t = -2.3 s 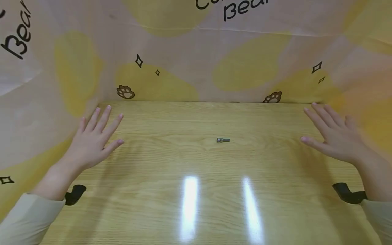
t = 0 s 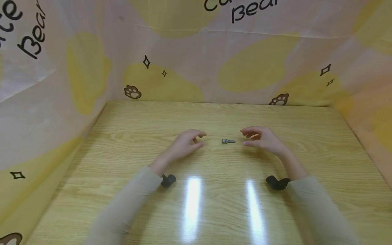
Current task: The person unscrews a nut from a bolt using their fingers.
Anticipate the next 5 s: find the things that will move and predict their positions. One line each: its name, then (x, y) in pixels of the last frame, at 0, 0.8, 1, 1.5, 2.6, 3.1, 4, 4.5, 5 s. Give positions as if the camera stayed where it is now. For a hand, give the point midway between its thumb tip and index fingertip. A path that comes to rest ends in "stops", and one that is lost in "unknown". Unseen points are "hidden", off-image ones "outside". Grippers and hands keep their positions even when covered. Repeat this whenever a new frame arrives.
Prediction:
left hand: (203, 140) (219, 139) (221, 140) (223, 141) (224, 140) (223, 141) (219, 143) stops
right hand: (240, 138) (226, 141) (225, 142) (223, 142) (224, 140) (225, 140) (223, 140) stops

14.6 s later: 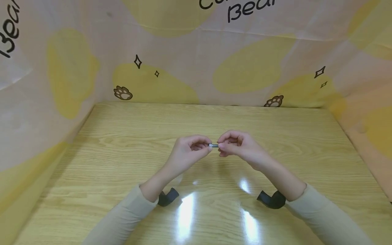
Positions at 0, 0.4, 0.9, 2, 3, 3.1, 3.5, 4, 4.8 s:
silver metal bolt: (216, 146) (218, 145) (223, 144) (223, 141) (222, 141) stops
small silver hex nut: (220, 146) (223, 145) (227, 144) (228, 141) stops
left hand: (209, 148) (211, 148) (215, 146) (216, 143) (214, 144) (214, 143) stops
right hand: (217, 145) (219, 145) (223, 143) (224, 141) (223, 142) (224, 139) stops

